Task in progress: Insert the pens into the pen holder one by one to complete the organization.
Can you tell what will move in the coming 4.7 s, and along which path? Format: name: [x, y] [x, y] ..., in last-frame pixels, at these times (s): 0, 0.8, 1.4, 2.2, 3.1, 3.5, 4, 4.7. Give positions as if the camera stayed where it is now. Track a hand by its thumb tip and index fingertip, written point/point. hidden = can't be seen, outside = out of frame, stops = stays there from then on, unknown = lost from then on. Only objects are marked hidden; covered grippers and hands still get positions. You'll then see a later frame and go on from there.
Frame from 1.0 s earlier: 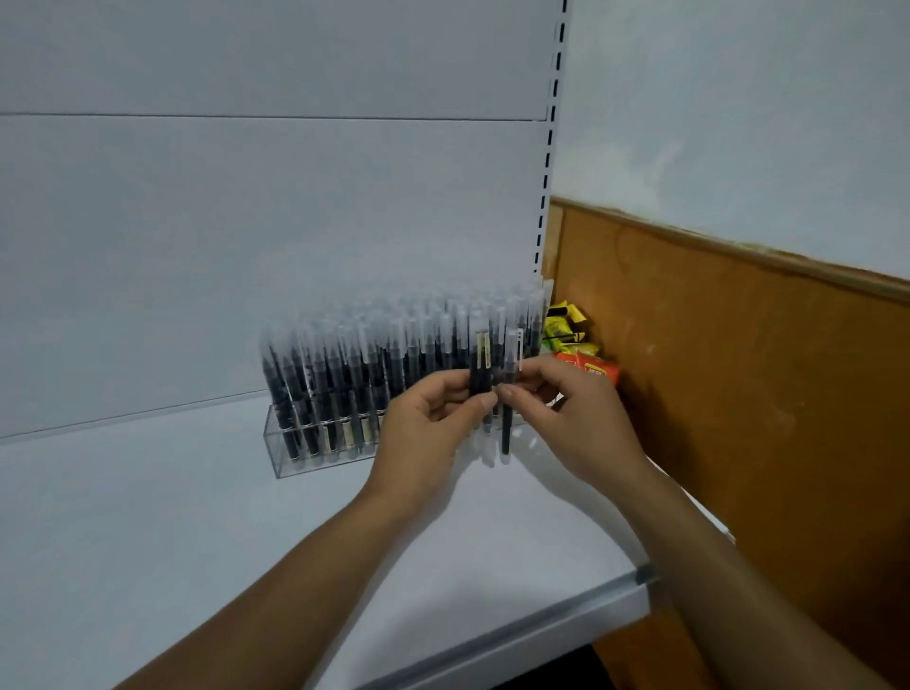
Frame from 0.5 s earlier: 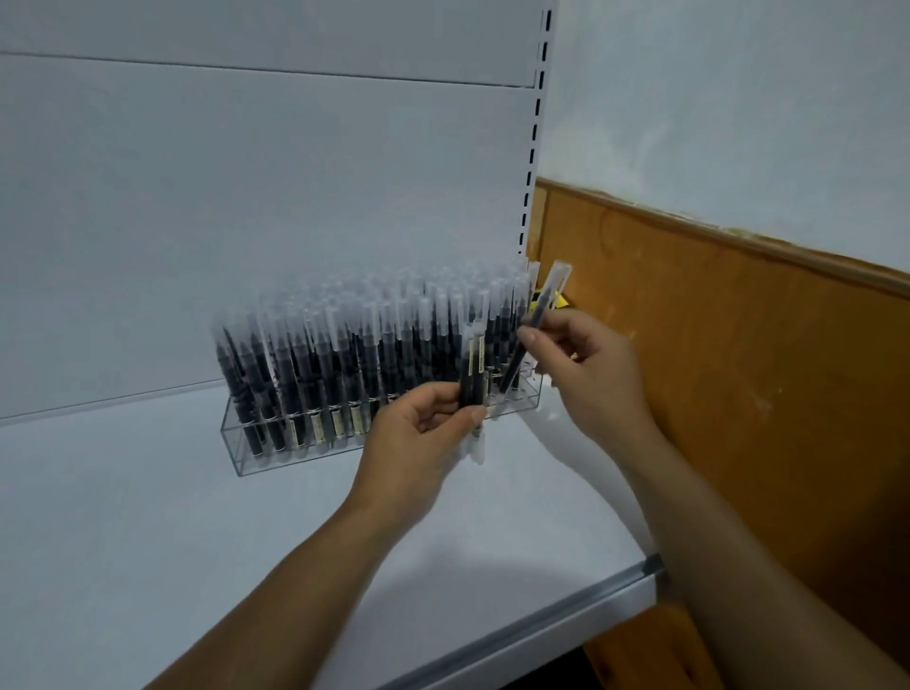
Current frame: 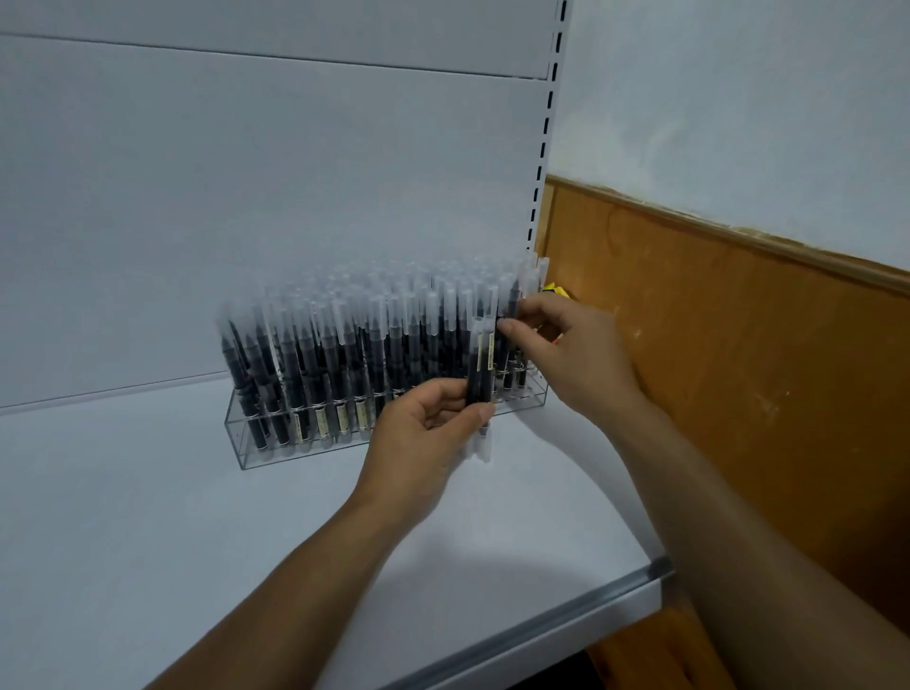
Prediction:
black pen with clear cap: [488, 384] [488, 384] [537, 361] [549, 299] hidden hidden hidden hidden
black pen with clear cap: [475, 384] [475, 384] [474, 384] [475, 385] [479, 383] [497, 378] [516, 358] hidden
left hand: [494, 407]/[493, 386] [494, 409]/[493, 387] [494, 406]/[496, 388] [496, 407]/[498, 390] [498, 406]/[499, 386] [499, 407]/[508, 388] [472, 378]/[485, 385] [289, 401]/[249, 379]
right hand: [502, 321]/[505, 318] [517, 347]/[513, 350] [535, 336]/[538, 326] [537, 312]/[531, 325] [517, 356]/[518, 344] [490, 367]/[497, 387] [513, 358]/[516, 340] [529, 342]/[525, 338]

